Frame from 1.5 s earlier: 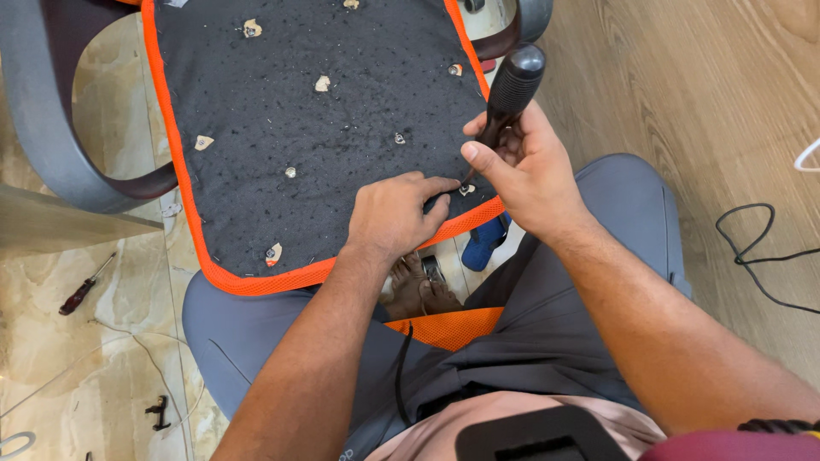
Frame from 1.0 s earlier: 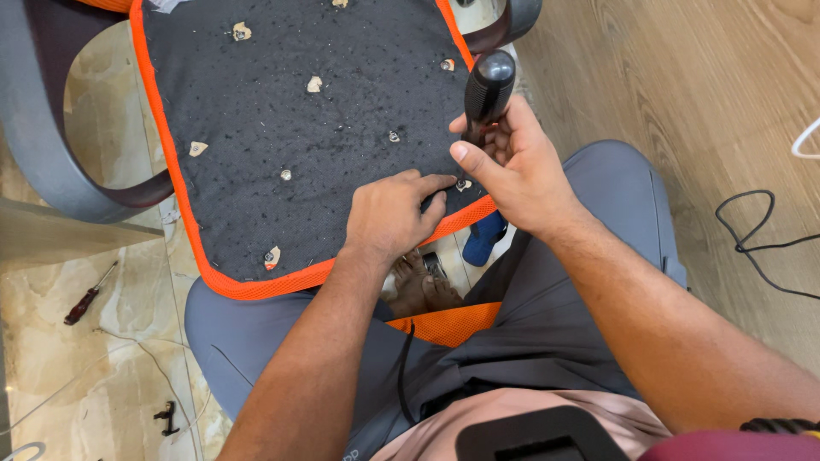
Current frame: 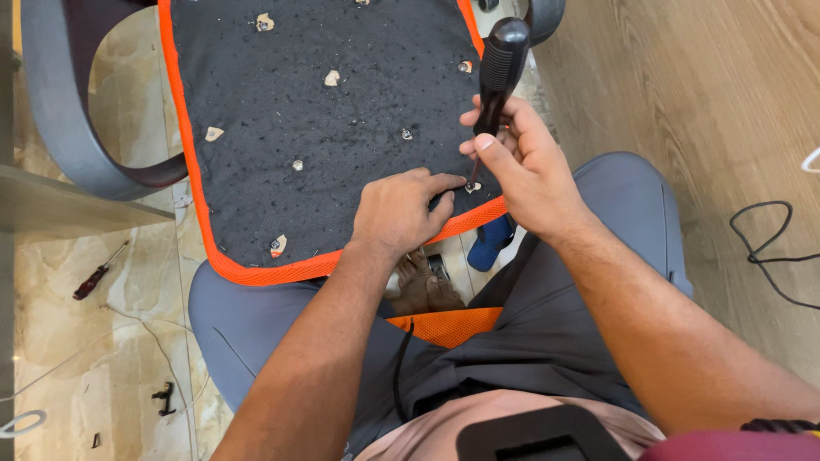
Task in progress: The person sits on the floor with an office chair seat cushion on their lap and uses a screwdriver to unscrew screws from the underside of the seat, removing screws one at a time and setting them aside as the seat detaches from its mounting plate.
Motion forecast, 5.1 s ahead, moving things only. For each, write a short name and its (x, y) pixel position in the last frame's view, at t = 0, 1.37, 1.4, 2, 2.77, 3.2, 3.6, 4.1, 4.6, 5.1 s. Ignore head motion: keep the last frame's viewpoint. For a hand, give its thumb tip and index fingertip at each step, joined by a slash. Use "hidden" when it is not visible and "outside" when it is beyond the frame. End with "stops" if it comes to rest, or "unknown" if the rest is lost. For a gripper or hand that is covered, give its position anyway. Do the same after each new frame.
large black-handled screwdriver: (495, 87) (507, 93) (505, 92) (525, 102) (492, 97) (507, 97) (507, 94) (503, 100) (508, 101) (518, 98)
right hand: (482, 142)/(480, 106) (485, 140)/(480, 109) (482, 141)/(477, 114) (474, 139)/(479, 120) (475, 144)/(484, 114) (477, 141)/(488, 110) (482, 139)/(481, 116) (474, 145)/(483, 116) (475, 145)/(488, 116) (481, 143)/(497, 102)

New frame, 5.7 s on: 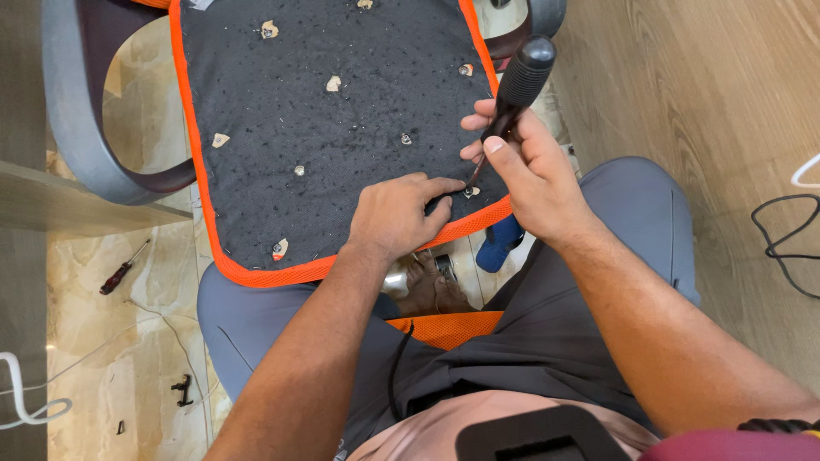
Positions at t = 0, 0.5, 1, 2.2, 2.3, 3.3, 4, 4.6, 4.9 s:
right hand: (491, 144)/(481, 108) (488, 141)/(485, 108) (482, 147)/(478, 116) (488, 144)/(482, 114) (475, 149)/(481, 124) (477, 145)/(491, 112) (477, 152)/(475, 123) (470, 153)/(479, 128) (476, 148)/(475, 122)

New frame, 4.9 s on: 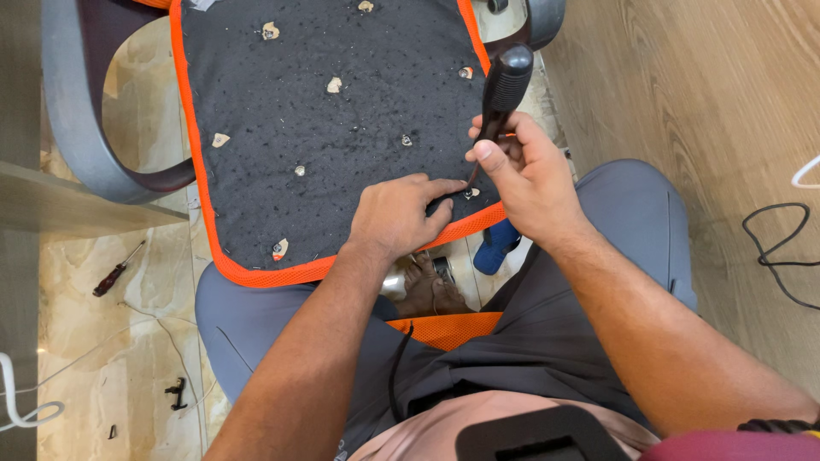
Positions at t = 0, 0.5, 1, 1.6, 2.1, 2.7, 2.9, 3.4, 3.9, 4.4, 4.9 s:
left hand: (450, 205)/(460, 186) (449, 204)/(460, 186) (450, 205)/(462, 186) (450, 205)/(460, 185) (442, 207)/(457, 186) (430, 208)/(446, 188) (436, 202)/(450, 183) (432, 201)/(442, 182) (433, 199)/(436, 184) (427, 188)/(422, 168) (427, 188)/(424, 172)

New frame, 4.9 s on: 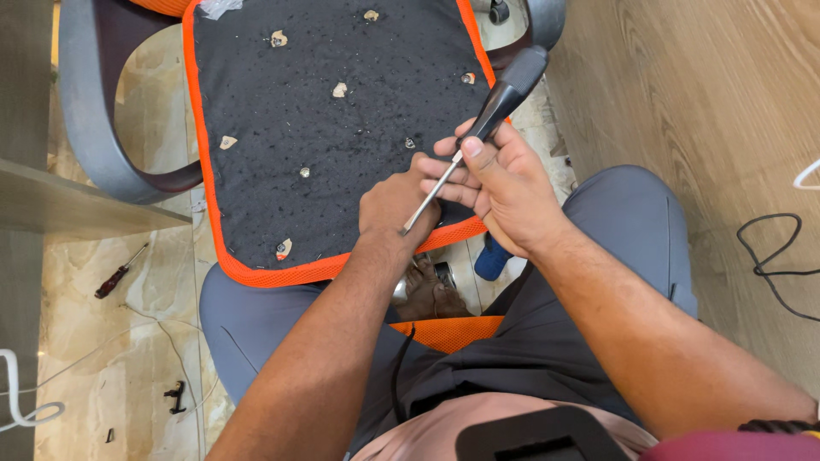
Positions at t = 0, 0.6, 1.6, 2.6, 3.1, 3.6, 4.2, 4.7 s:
large black-handled screwdriver: (495, 111) (515, 112) (494, 119) (531, 103) (537, 103) (537, 105) (526, 102) (492, 114)
left hand: (426, 193)/(423, 177) (425, 195)/(424, 177) (434, 190)/(424, 178) (458, 194)/(450, 185) (471, 200)/(457, 187) (475, 197)/(459, 190) stops
right hand: (474, 144)/(464, 134) (493, 129)/(484, 124) (475, 150)/(463, 143) (500, 135)/(504, 113) (503, 138)/(510, 113) (500, 140)/(508, 118) (502, 142)/(499, 105) (474, 155)/(477, 129)

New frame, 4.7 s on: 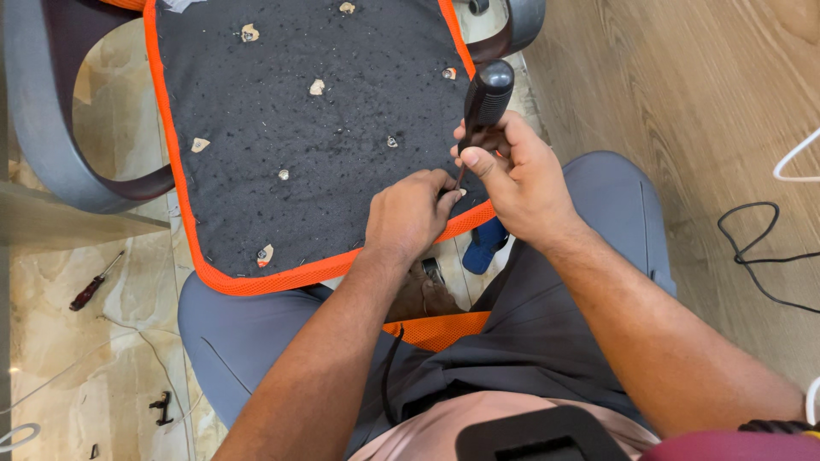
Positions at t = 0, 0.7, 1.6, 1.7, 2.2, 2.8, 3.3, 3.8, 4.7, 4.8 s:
large black-handled screwdriver: (480, 113) (481, 116) (484, 119) (478, 117) (489, 114) (496, 108) (512, 118) (498, 154) (367, 351) (366, 428)
left hand: (461, 196)/(450, 193) (458, 198)/(450, 189) (461, 203)/(451, 193) (461, 204)/(450, 193) (462, 201)/(450, 193) (459, 205)/(449, 189) (457, 190)/(441, 192) (406, 125)/(399, 113) (368, 86)/(366, 83) (345, 85)/(344, 83)
right hand: (464, 154)/(466, 129) (460, 162)/(461, 129) (472, 162)/(459, 116) (472, 163)/(454, 127) (472, 160)/(469, 121) (472, 151)/(476, 119) (471, 144)/(486, 119) (505, 142)/(499, 144) (395, 374)/(363, 354) (395, 452)/(345, 439)

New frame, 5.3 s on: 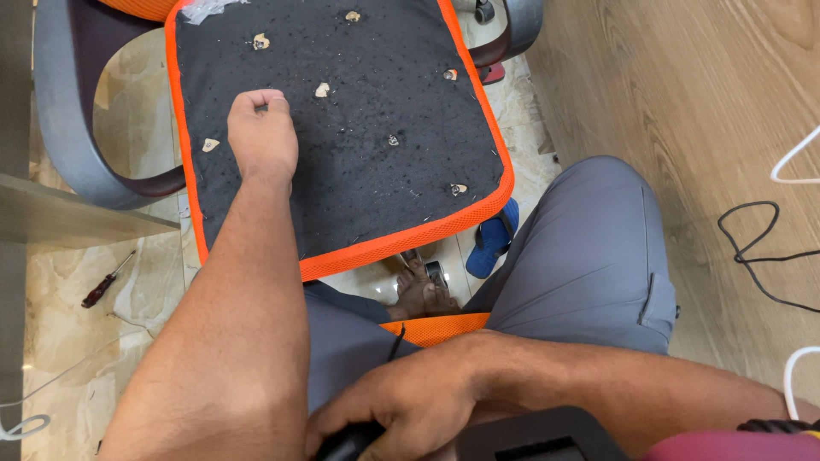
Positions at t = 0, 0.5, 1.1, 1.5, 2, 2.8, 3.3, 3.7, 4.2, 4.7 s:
large black-handled screwdriver: (343, 444) (369, 243) (494, 111) (481, 109) (449, 129) (326, 153) (303, 148) (284, 158) (290, 149) (259, 164)
office chair with orange-trimmed seat: (323, 128) (323, 128) (342, 124) (355, 117) (323, 108) stops
left hand: (278, 100)/(280, 99) (283, 91)/(285, 91) (403, 183)/(401, 169) (408, 182)/(406, 173) (301, 193)/(302, 182) (302, 213)/(296, 209) (304, 211)/(303, 200) (307, 217)/(303, 208) stops
right hand: outside (381, 260)/(379, 264) (493, 142)/(503, 120) (481, 136)/(497, 110) (450, 124)/(453, 107) (317, 165)/(324, 121) (296, 174)/(293, 130) (282, 188)/(267, 134) (282, 189)/(282, 157) (277, 194)/(257, 169)

